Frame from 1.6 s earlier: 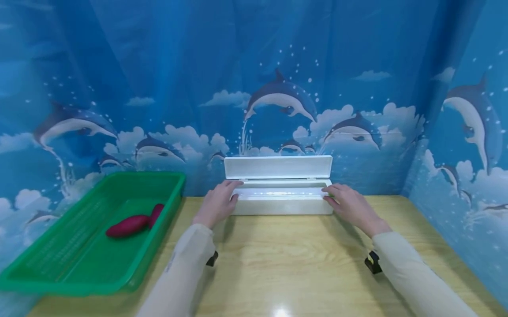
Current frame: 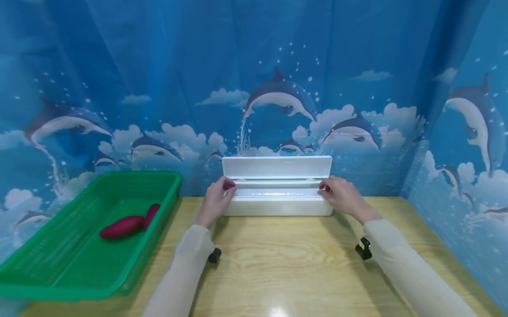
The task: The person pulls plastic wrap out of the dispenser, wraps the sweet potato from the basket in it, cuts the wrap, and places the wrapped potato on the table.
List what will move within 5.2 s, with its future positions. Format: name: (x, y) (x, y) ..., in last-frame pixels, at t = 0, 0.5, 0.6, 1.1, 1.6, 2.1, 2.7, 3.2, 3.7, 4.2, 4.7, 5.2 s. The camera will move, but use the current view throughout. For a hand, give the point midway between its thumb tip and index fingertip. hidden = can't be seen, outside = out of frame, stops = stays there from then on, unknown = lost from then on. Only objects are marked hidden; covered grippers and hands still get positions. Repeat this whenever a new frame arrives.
clear plastic wrap: (278, 192) (278, 191) (278, 191) (278, 188) (280, 184) (280, 181) (280, 179) (280, 176) (279, 174) (280, 171) (280, 165) (281, 162)
left hand: (235, 186) (235, 185) (235, 185) (233, 178) (232, 170) (230, 165) (229, 159) (231, 157) (230, 155) (230, 149) (228, 140) (227, 133)
right hand: (319, 192) (322, 185) (321, 184) (322, 176) (324, 169) (325, 162) (327, 156) (328, 154) (330, 150) (332, 143) (336, 135) (339, 126)

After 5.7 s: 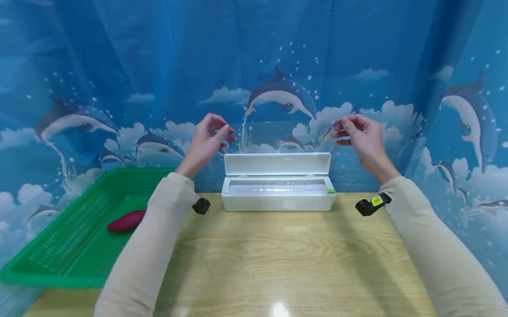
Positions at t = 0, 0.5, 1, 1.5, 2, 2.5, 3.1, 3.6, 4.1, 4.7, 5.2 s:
clear plastic wrap: (282, 156) (282, 155) (282, 156) (283, 165) (284, 189) (283, 216) (283, 230) (283, 234) stops
left hand: (228, 125) (226, 124) (225, 124) (221, 141) (223, 181) (225, 237) (240, 258) (239, 261) (235, 273) (230, 276) (228, 276)
right hand: (340, 119) (341, 118) (343, 118) (346, 136) (351, 175) (343, 232) (333, 255) (336, 271) (339, 278) (340, 275) (350, 276)

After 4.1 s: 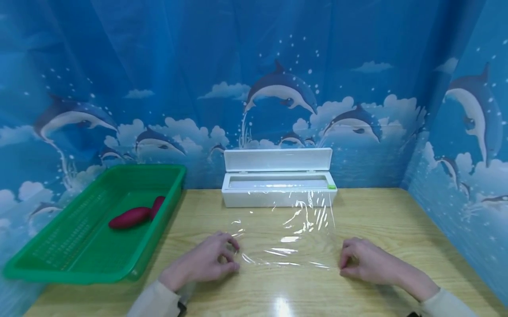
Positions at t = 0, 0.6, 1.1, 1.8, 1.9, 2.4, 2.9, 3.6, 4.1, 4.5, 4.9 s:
purple sweet potato: (157, 206) (157, 206) (157, 206) (157, 206) (157, 206) (157, 206) (157, 206) (158, 201) (158, 201) (153, 197) (144, 188)
left hand: (236, 270) (230, 272) (228, 272) (206, 224) (196, 213) (166, 189) (159, 196) (153, 206) (154, 205) (150, 200) (145, 193)
right hand: (339, 274) (340, 271) (350, 272) (324, 240) stops

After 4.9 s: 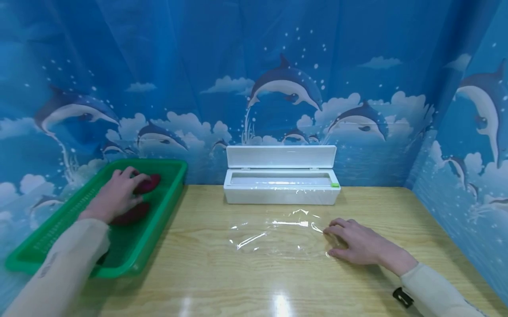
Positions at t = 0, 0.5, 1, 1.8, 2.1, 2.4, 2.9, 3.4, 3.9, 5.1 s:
purple sweet potato: (145, 184) (151, 167) (177, 162) (234, 180) (251, 187) (264, 195) (270, 211) (278, 224) (278, 223) (276, 219)
left hand: (146, 189) (152, 175) (177, 174) (224, 193) (241, 200) (254, 206) (263, 219) (271, 227) (268, 224) (233, 250)
right hand: (325, 242) (325, 243) (325, 243) (325, 242) (325, 242) (325, 242) (327, 240) (327, 241) (332, 237) (341, 260)

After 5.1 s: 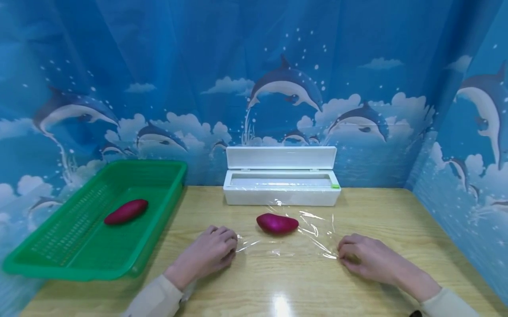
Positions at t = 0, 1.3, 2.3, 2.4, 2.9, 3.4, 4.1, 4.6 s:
purple sweet potato: (277, 224) (277, 224) (278, 219) (278, 218) (277, 215) (277, 213) (276, 211) (276, 207)
clear plastic wrap: (284, 232) (283, 214) (286, 217) (286, 217) (283, 215) (281, 212) (280, 210) (280, 206)
left hand: (233, 252) (237, 206) (275, 223) (275, 221) (273, 216) (271, 213) (270, 211) (269, 208)
right hand: (341, 262) (334, 211) (334, 211) (335, 210) (297, 220) (283, 215) (281, 211) (281, 204)

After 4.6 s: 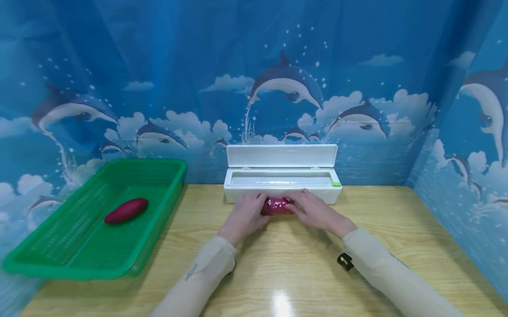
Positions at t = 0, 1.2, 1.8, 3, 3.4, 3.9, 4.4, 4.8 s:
clear plastic wrap: (280, 205) (285, 209) (303, 211) stops
left hand: (270, 207) (269, 210) (292, 188) (333, 182) (335, 184) (331, 185) (326, 184) (330, 185)
right hand: (281, 203) (307, 203) (336, 183) (330, 184) stops

